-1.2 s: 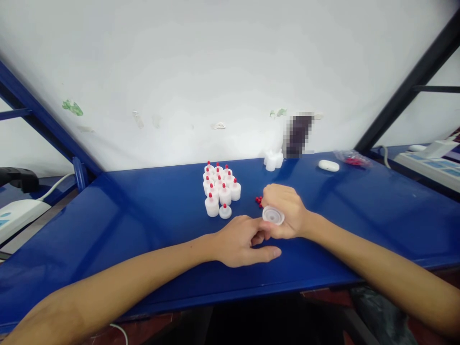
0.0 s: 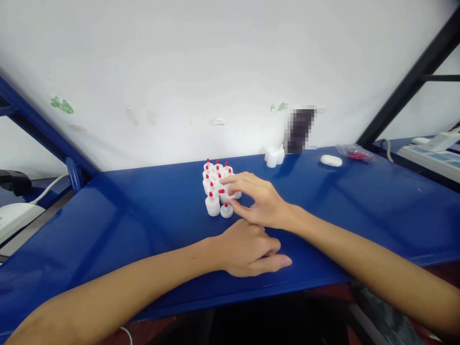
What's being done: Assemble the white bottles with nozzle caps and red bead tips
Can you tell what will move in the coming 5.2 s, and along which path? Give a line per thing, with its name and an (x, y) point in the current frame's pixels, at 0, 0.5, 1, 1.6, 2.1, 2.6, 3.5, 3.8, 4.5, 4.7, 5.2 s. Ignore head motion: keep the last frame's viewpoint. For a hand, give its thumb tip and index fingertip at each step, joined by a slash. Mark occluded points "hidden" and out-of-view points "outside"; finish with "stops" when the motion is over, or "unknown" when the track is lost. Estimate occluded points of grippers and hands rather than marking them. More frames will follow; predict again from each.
white nozzle cap with red tip: (226, 196) (225, 201) stops
white nozzle cap: hidden hidden hidden hidden (272, 154) (271, 156) (261, 174) (260, 176) (270, 171) (275, 177) (268, 208)
left hand: (288, 264)/(261, 261) (286, 261)/(261, 259) (282, 257)/(260, 258) (276, 250)/(251, 246) (274, 240)/(244, 239) (274, 239)/(246, 236) (271, 242)/(266, 241) (267, 237)/(274, 220) (260, 223)/(269, 228) (260, 216)/(267, 218) (259, 202)/(256, 203)
right hand: (232, 198)/(228, 197) (225, 209)/(227, 204) (228, 215)/(228, 212) (279, 154)/(278, 146) (271, 161)/(274, 155) (269, 161)/(271, 155) (262, 182)/(257, 173) (262, 183)/(257, 175) (264, 175)/(268, 173) (268, 182)/(272, 182) (266, 216)/(266, 215)

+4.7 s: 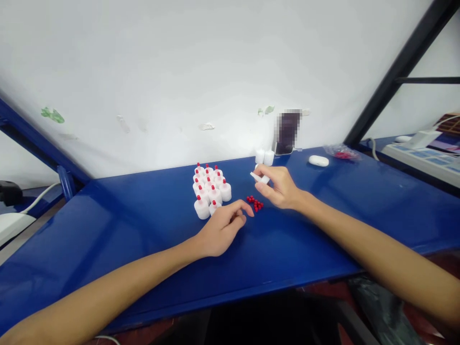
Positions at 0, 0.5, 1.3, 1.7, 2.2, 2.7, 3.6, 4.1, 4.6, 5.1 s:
white nozzle cap: (262, 179) (255, 210) (252, 207) (248, 220) (242, 226) (245, 227) (236, 201) (216, 200) (216, 204) (207, 200)
red bead tip: hidden (241, 210) (239, 206) hidden hidden hidden (239, 193) (217, 195) (216, 198) (205, 195)
left hand: (248, 219)/(255, 219) (246, 205)/(244, 206) (241, 194)/(245, 204) (233, 212)/(248, 227) (246, 221)/(248, 225) (253, 220)/(244, 226) (251, 229)/(233, 230) (274, 274)/(239, 251) (275, 272)/(240, 252) (266, 246)/(236, 243)
right hand: (255, 185)/(259, 185) (253, 218)/(253, 217) (240, 210)/(247, 208) (231, 223)/(230, 215) (227, 233)/(220, 211) (232, 229)/(245, 219) (233, 208)/(234, 196) (216, 210)/(211, 196) (219, 209)/(215, 201) (236, 191)/(239, 194)

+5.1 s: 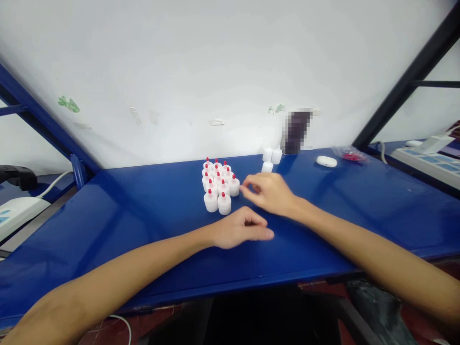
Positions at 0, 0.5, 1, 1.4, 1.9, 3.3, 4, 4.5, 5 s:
white nozzle cap: (267, 166) (266, 165) (270, 159) (269, 162) (260, 177) (262, 174) (268, 189) (266, 190) (261, 188)
red bead tip: hidden hidden hidden hidden (258, 216) (265, 220) (254, 196) stops
left hand: (275, 238)/(245, 235) (261, 213)/(246, 219) (261, 224)/(266, 213) (260, 222)/(264, 211) (255, 219)/(261, 220) (264, 219)/(267, 218) (256, 195)/(256, 196) (257, 196)/(257, 197) (255, 196)/(253, 188)
right hand: (244, 187)/(246, 190) (265, 168)/(268, 160) (266, 161)/(269, 162) (265, 166)/(264, 164) (255, 182)/(252, 176) (256, 179)/(253, 172) (268, 197)/(262, 190) (262, 195)/(257, 191) (252, 202)/(252, 190)

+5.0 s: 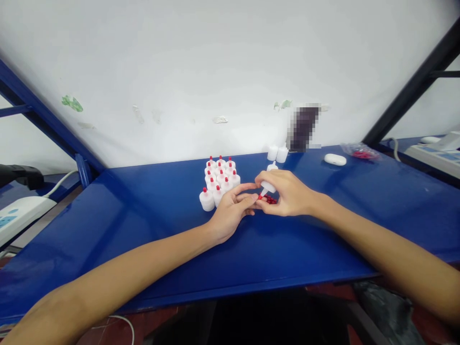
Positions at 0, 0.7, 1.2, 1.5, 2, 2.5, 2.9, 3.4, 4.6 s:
white nozzle cap: (267, 188) (266, 189) (262, 189) (251, 199) (233, 215) (234, 214) (232, 202) stops
white nozzle cap: (272, 168) (272, 168) (272, 168) (272, 168) (272, 168) (272, 168) (272, 168) (272, 168) (265, 174)
red bead tip: (259, 197) (262, 200) (254, 205) (249, 208) (242, 214) (244, 210) (233, 195) stops
left hand: (261, 196)/(259, 187) (267, 200)/(268, 206) (262, 197)/(260, 208) (254, 192)/(247, 209) (281, 291)/(258, 281) (283, 289)/(260, 282) (282, 281)/(261, 276) (272, 235)/(277, 220) (267, 223)/(276, 225)
right hand: (258, 202)/(257, 190) (261, 202)/(261, 192) (257, 203)/(252, 188) (256, 198)/(252, 195) (253, 201)/(251, 198) (246, 213)/(247, 213) (237, 201)/(235, 197) (272, 166)/(280, 162) (261, 181)/(260, 174)

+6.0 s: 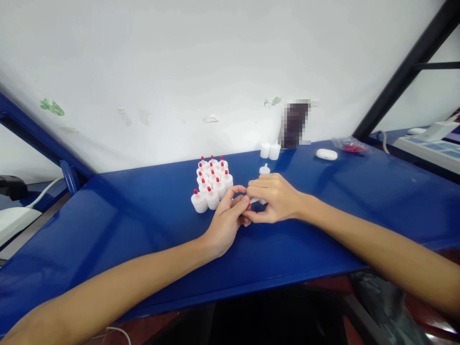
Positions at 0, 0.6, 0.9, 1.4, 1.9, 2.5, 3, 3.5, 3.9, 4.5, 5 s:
white nozzle cap: (257, 199) (261, 198) (264, 201) (258, 202) (230, 196) stops
white nozzle cap: (264, 170) (264, 170) (264, 170) (264, 170) (264, 170) (264, 170) (264, 170) (267, 169) (262, 170) (268, 178) (264, 187)
red bead tip: (249, 203) (254, 203) (249, 200) (240, 195) (232, 190) (227, 193) stops
left hand: (253, 196)/(247, 194) (254, 199)/(252, 209) (260, 204)/(258, 223) (255, 200)/(252, 220) (282, 248)/(271, 257) (282, 248)/(271, 258) (268, 231)/(267, 234) (267, 230)/(274, 223) (262, 221)/(266, 224) (262, 207)/(254, 205) (258, 200)/(249, 199)
right hand: (245, 209)/(250, 204) (256, 206)/(262, 206) (260, 209)/(268, 207) (255, 206)/(260, 207) (233, 194)/(231, 194) (227, 199)/(226, 197) (267, 166)/(277, 169) (263, 168)/(267, 170) (257, 175)/(264, 171) (263, 186)/(256, 182) (254, 189)/(252, 191)

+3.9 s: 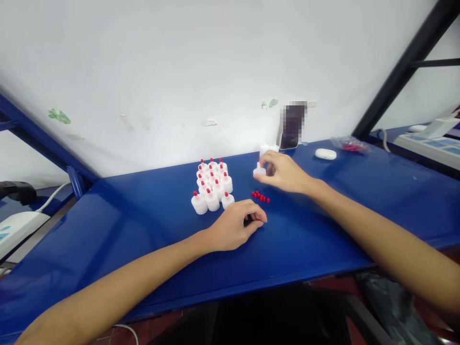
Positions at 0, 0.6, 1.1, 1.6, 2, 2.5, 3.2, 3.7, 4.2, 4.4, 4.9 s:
white nozzle cap: (259, 172) (264, 179) (261, 188) (254, 189) (249, 194) (251, 191) (262, 170) (226, 184) (224, 194) stops
red bead tip: hidden (256, 206) (253, 198) (252, 200) (247, 201) (250, 197) (238, 187) (229, 179) (222, 187) stops
left hand: (261, 221)/(265, 224) (260, 207)/(253, 206) (255, 200)/(248, 200) (254, 197)/(246, 198) (252, 195)/(241, 190) (251, 195)/(244, 192) (274, 239)/(262, 245) (284, 253)/(265, 243) (270, 223)/(266, 245) (269, 221)/(266, 245) (251, 198)/(254, 220)
right hand: (256, 176)/(263, 172) (262, 186)/(255, 183) (252, 190)/(251, 191) (256, 191)/(249, 190) (256, 195)/(246, 194) (246, 199)/(246, 191) (250, 181)/(254, 173) (224, 186)/(231, 192) (218, 192)/(222, 193) (219, 195)/(224, 194) (272, 147)/(274, 145)

